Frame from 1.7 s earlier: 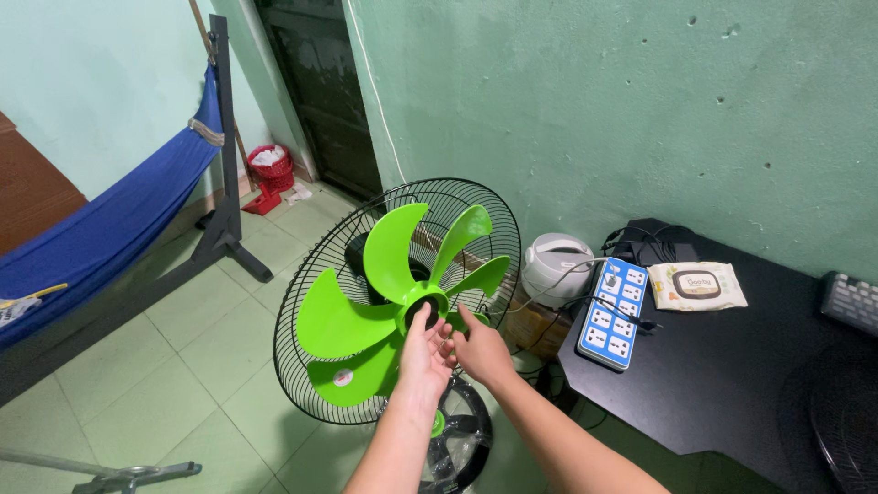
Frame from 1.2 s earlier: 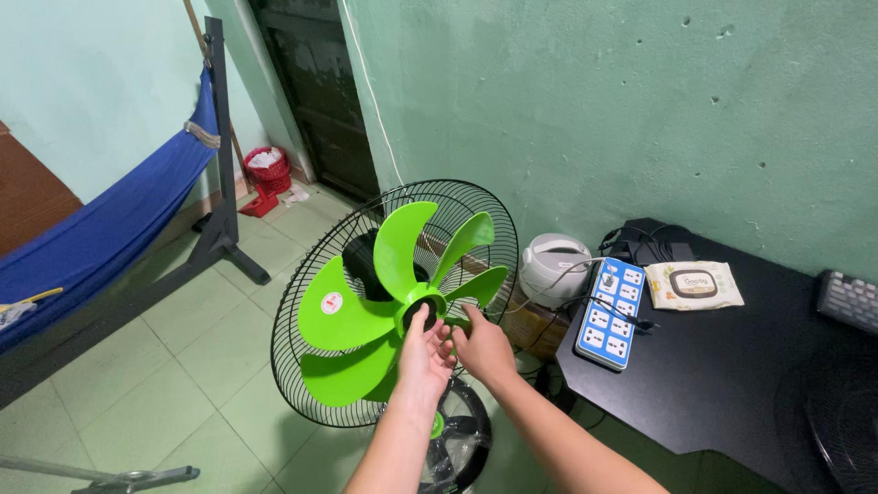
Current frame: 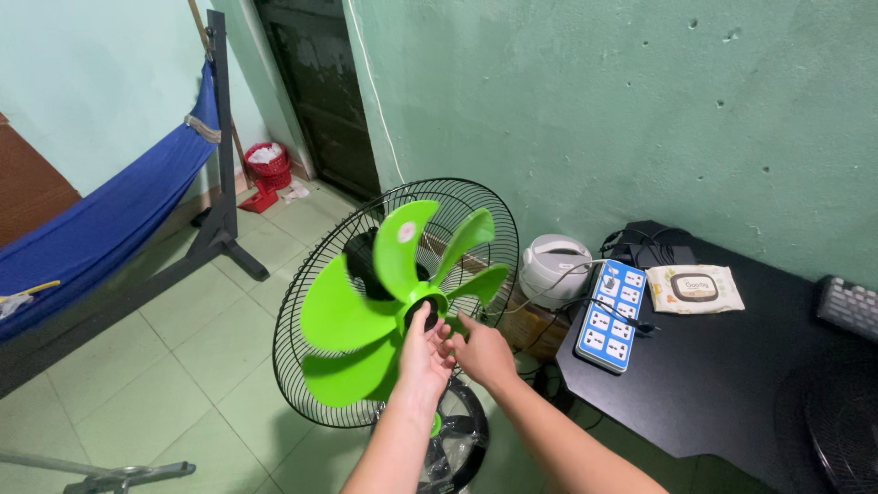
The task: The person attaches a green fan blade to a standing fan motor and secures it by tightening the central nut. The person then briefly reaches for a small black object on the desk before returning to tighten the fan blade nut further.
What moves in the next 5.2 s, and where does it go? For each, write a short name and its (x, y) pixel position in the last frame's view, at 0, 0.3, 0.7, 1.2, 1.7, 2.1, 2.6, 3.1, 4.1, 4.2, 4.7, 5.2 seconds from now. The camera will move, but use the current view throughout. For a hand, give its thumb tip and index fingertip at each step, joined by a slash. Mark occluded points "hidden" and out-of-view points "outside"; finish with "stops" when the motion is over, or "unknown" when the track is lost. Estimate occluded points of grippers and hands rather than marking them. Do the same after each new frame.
right hand: (456, 336)/(462, 310) (458, 334)/(469, 307) (456, 336)/(469, 293) (459, 333)/(470, 295) (460, 328)/(465, 312) (455, 334)/(461, 304) (454, 333)/(465, 290) (451, 332)/(462, 289) (450, 329)/(462, 273) (454, 332)/(463, 280) (458, 323)/(469, 294) (459, 324)/(467, 297)

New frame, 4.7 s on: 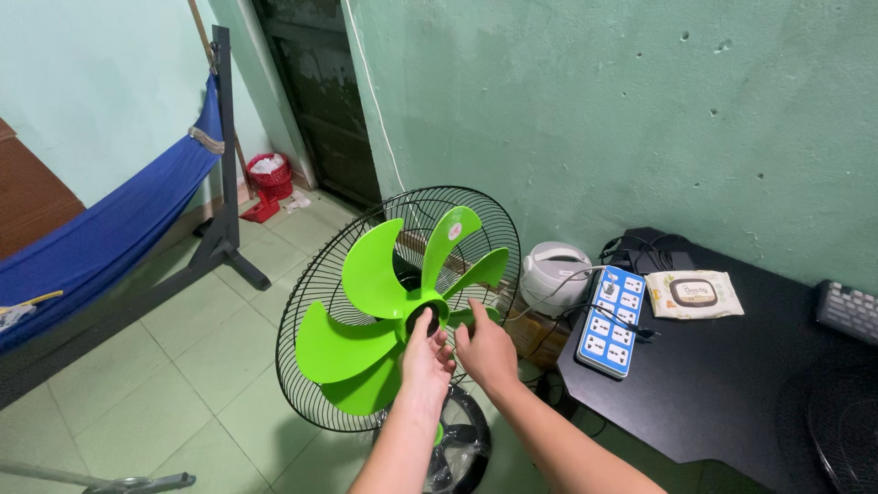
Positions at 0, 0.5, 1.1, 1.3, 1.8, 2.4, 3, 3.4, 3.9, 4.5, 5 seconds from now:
left hand: (427, 311)/(436, 326) (422, 316)/(439, 328) (421, 320)/(439, 329) (421, 320)/(439, 329) (417, 320)/(438, 329) (412, 323)/(433, 331) (409, 322)/(385, 320) (414, 320)/(401, 316) (414, 317)/(406, 329) stops
right hand: (460, 328)/(472, 299) (461, 329)/(470, 303) (454, 359)/(457, 362) (464, 345)/(466, 346) (466, 312)/(483, 281) (453, 339)/(464, 304) (415, 334)/(443, 315) (418, 326)/(443, 321) (420, 318)/(447, 322) (424, 316)/(445, 324) (427, 308)/(435, 328)

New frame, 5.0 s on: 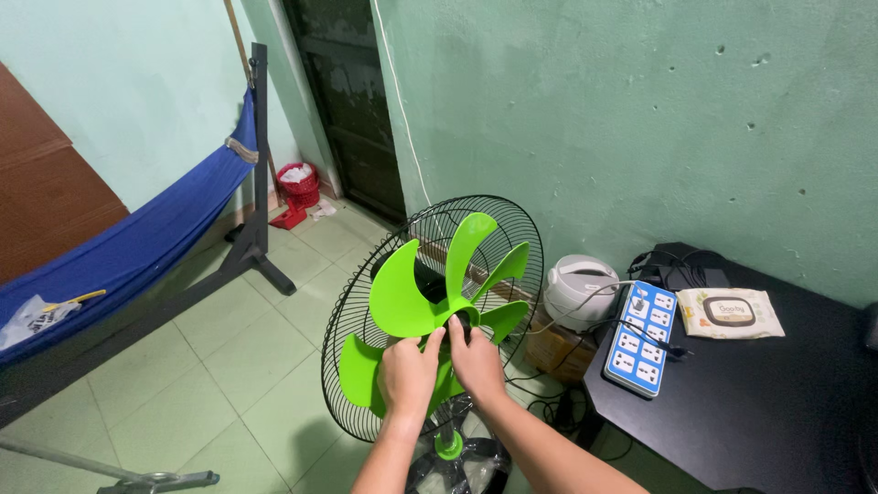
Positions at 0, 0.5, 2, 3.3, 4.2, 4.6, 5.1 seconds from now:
green fan blade: (451, 313) (450, 314) (448, 319) (451, 323) (450, 332) stops
black fan blade nut: (460, 325) (458, 326) (454, 333) (459, 337) (458, 343) (455, 345) (462, 347)
left hand: (440, 330)/(429, 341) (439, 331)/(429, 339) (436, 340)/(428, 343) (451, 391)/(445, 380) (455, 425)/(429, 398) (437, 378)/(418, 349) (427, 396)/(420, 350)
right hand: (454, 320)/(460, 340) (451, 326)/(465, 339) (469, 322)/(450, 356) (459, 325)/(459, 342) (444, 345)/(466, 352) (446, 338)/(462, 357) (462, 333)/(466, 357)

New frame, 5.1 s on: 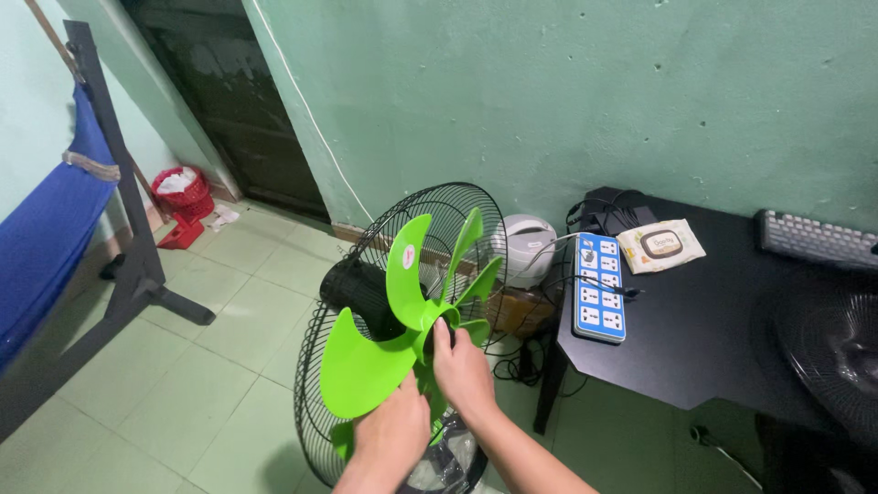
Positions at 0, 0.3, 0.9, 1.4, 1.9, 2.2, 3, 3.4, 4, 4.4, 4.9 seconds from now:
black fan blade nut: (442, 335) (447, 331) (458, 328) (457, 331) (453, 326) (451, 324) (454, 321) (452, 318) (455, 325) stops
left hand: (421, 397)/(402, 352) (418, 388)/(414, 360) (423, 377)/(435, 370) (423, 370)/(440, 356) (420, 369)/(438, 372) (423, 380)/(434, 381) (423, 372)/(442, 369) (422, 366)/(441, 372) (421, 366)/(433, 360) (421, 365)/(427, 363) (419, 372)/(432, 366)
right hand: (441, 322)/(446, 343) (450, 317)/(450, 343) (467, 314)/(452, 339) (468, 312)/(462, 337) (461, 314)/(456, 326) (460, 310)/(446, 345) (464, 303)/(454, 342) (456, 305)/(451, 323) (455, 314)/(459, 330) (466, 306)/(456, 337) (453, 321)/(461, 335)

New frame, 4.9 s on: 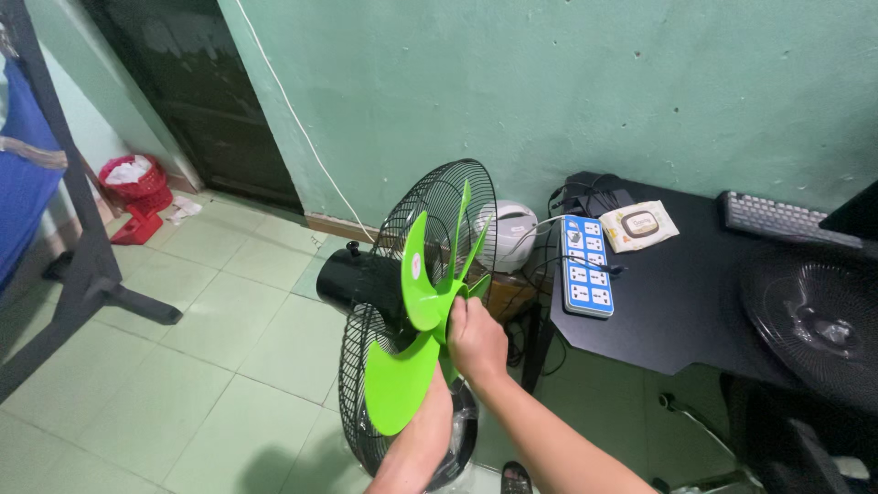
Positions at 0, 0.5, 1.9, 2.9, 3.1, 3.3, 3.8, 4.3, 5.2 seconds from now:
black fan blade nut: (457, 310) (454, 314) (454, 317) (452, 316) (454, 316) (448, 315) (445, 312) (439, 317) (439, 321)
left hand: (431, 352)/(440, 346) (430, 354)/(435, 336) (426, 366)/(429, 349) (425, 358)/(433, 344) (427, 380)/(425, 342) (425, 378)/(426, 342) (427, 381)/(422, 334) (416, 390)/(412, 349) (441, 375)/(407, 357)
right hand: (457, 301)/(463, 315) (457, 297)/(462, 311) (448, 317)/(468, 304) (450, 312)/(460, 317) (448, 325)/(461, 306) (453, 309)/(462, 328) (448, 307)/(452, 329) (427, 327)/(453, 317) (445, 311)/(442, 342)

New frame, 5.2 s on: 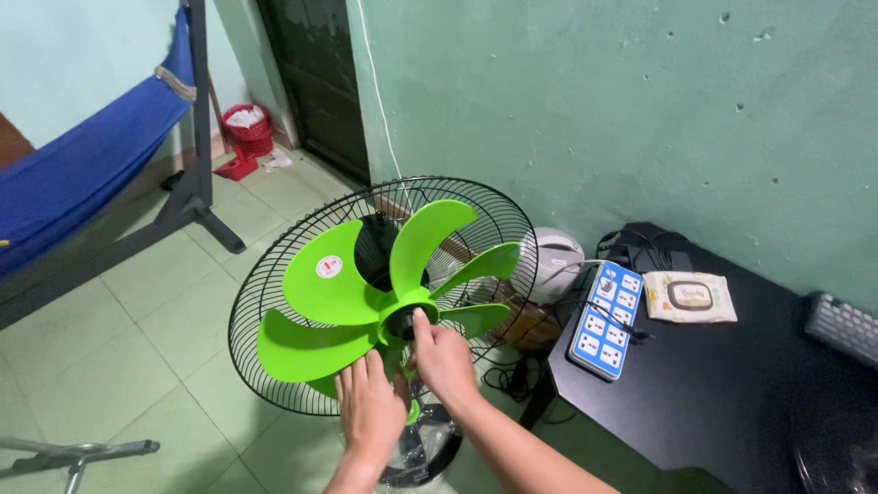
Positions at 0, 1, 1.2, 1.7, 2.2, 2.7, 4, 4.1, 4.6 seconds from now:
green fan blade: (405, 310) (390, 301) stops
left hand: (397, 376)/(370, 346) (369, 322)/(366, 329) (372, 321)/(384, 322) (380, 315)/(397, 335) (384, 317)/(400, 330) (384, 318)/(406, 329) (371, 315)/(390, 338) (373, 320)/(401, 334) (372, 318)/(399, 331)
right hand: (415, 314)/(407, 344) (405, 308)/(398, 347) (407, 306)/(413, 332) (399, 309)/(412, 329) (403, 308)/(410, 327) (412, 305)/(413, 322) (399, 316)/(410, 334) (407, 310)/(406, 334) (405, 310)/(403, 335)

